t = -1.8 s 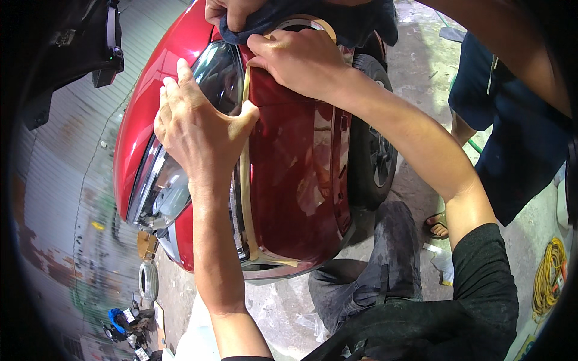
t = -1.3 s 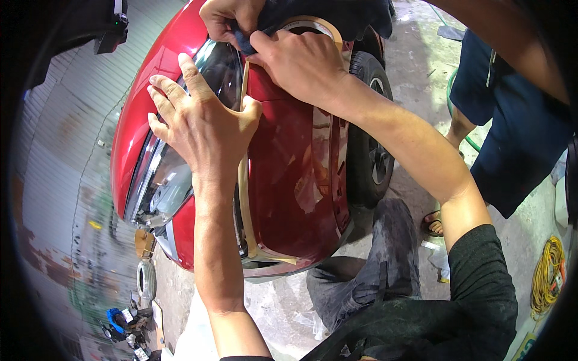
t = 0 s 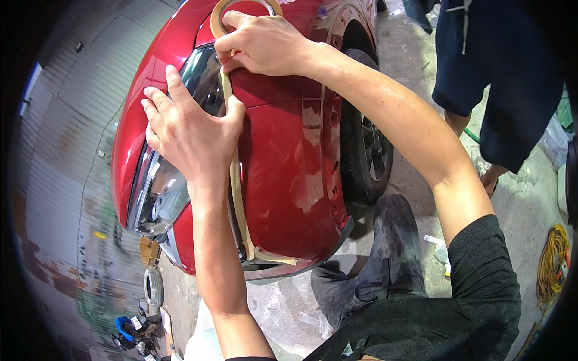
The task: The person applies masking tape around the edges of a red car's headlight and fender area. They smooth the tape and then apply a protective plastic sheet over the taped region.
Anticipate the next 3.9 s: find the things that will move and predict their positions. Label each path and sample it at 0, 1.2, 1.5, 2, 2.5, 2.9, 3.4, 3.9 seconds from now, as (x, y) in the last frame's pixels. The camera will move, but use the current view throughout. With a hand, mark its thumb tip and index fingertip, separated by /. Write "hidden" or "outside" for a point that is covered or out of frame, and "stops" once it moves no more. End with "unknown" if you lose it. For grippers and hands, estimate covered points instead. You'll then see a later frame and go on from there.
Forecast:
beige masking tape roll: (246, 15) (436, 131) (415, 228) (405, 223) (410, 220) (411, 223) stops
left hand: (224, 98)/(168, 65) (215, 69)/(186, 22) (218, 79)/(209, 38) (236, 135)/(223, 94) (240, 187)/(233, 150) (253, 229)/(245, 207) (257, 240)/(253, 229) (263, 247)/(258, 243)
right hand: (226, 61)/(229, 59) (406, 146)/(403, 133) (401, 228)/(403, 218) (390, 229)/(394, 219) (394, 226)/(395, 215) (396, 228)/(400, 218) (398, 225)/(402, 215) (408, 228)/(411, 218)

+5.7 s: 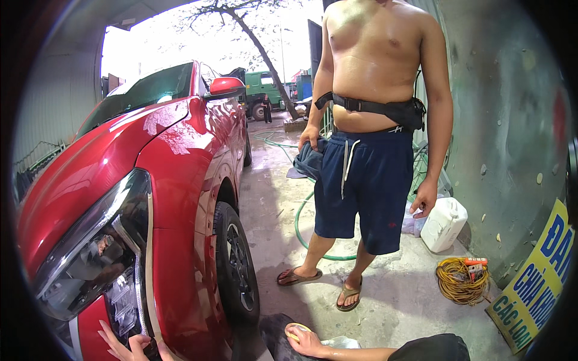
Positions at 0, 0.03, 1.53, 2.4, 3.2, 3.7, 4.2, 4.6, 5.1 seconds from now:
beige masking tape roll: (299, 332) (299, 332) (295, 330) (290, 331) stops
left hand: (158, 340)/(143, 336) (158, 340)/(143, 337) outside outside outside outside outside outside outside
right hand: (287, 339)/(287, 329) (287, 340)/(286, 330) (288, 339)/(286, 330) (285, 345)/(280, 335) (278, 346)/(276, 335) (276, 347)/(273, 336) (275, 348)/(271, 335) (274, 346)/(270, 334) (276, 345)/(282, 318)

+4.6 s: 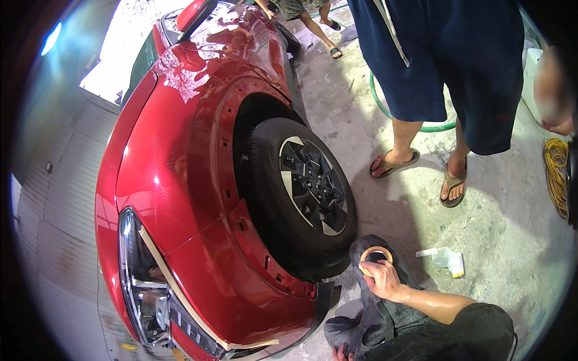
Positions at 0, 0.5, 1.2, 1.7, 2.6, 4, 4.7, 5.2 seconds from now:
beige masking tape roll: (377, 260) (377, 263) (360, 306) (355, 316) (353, 324) (335, 331) (330, 333) (338, 327)
left hand: (351, 343)/(348, 337) (361, 334)/(358, 328) (358, 319)/(342, 310) (350, 326)/(346, 327) (333, 330)/(330, 332) (231, 332)/(189, 329) (203, 312)/(152, 301) (187, 293)/(129, 278)
right hand: (367, 277)/(362, 264) (367, 279)/(371, 246) (363, 324)/(346, 300) (363, 335)/(339, 311) (357, 331)/(351, 321) (337, 337)/(336, 329) (331, 340)/(331, 331) (340, 332)/(338, 325)

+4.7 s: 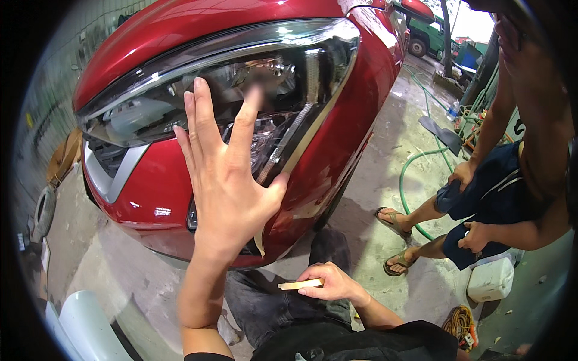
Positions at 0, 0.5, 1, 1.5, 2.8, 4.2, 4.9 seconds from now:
beige masking tape roll: (301, 284) (310, 283) (314, 282) (323, 282) (323, 287) (337, 251) (333, 256)
left hand: (269, 169)/(258, 89) (285, 134)/(298, 42) (294, 107)/(332, 25) (313, 79)/(358, 15) (336, 126)/(335, 93) (249, 318)/(247, 302) (255, 301)/(222, 286)
right hand: (301, 292)/(300, 283) (311, 290)/(309, 282) (313, 289)/(311, 282) (321, 289)/(320, 282) (320, 294)/(319, 287) (324, 259)/(329, 251) (321, 267)/(326, 258)

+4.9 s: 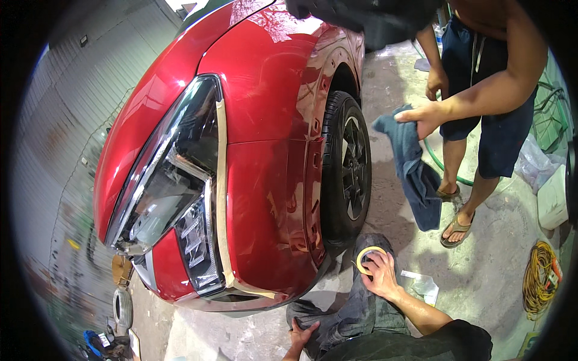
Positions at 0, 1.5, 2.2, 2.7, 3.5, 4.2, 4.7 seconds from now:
plastic masking film roll with yellow tape edge: (424, 289) (424, 289) (429, 291) (433, 286) (370, 311) (336, 325) (344, 315)
left hand: (320, 324)/(290, 319) (314, 318)/(289, 313) (312, 317)/(289, 315) (310, 316)/(291, 314) (361, 321)/(358, 308) (227, 247)/(182, 216) (221, 230)/(162, 176)
right hand: (364, 275)/(366, 265) (395, 285)/(399, 270) (411, 309)/(420, 298) (429, 297)/(442, 286) (401, 313)/(396, 284) (361, 326)/(356, 298) (363, 320)/(356, 295)

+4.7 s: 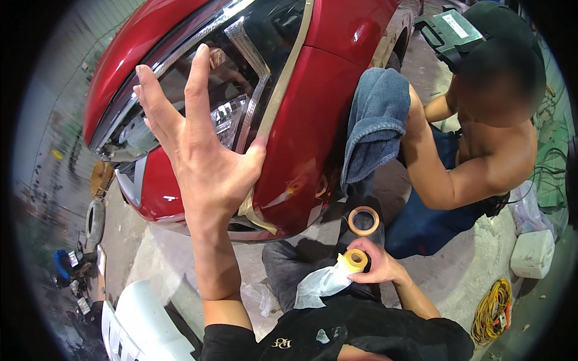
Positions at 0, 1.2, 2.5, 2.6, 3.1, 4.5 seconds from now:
plastic masking film roll with yellow tape edge: (345, 268) (338, 258) (298, 227) (296, 221) (284, 173) (196, 141)
left hand: (253, 138)/(210, 47) (341, 265)/(339, 236) (292, 237)/(286, 237) (292, 236)/(286, 236) (285, 213)/(283, 219) (239, 45)/(243, 40)
right hand: (350, 278)/(350, 250) (347, 275)/(346, 256) (312, 248)/(322, 214) (310, 240)/(320, 208) (292, 185)/(305, 153) (238, 175)/(245, 157)

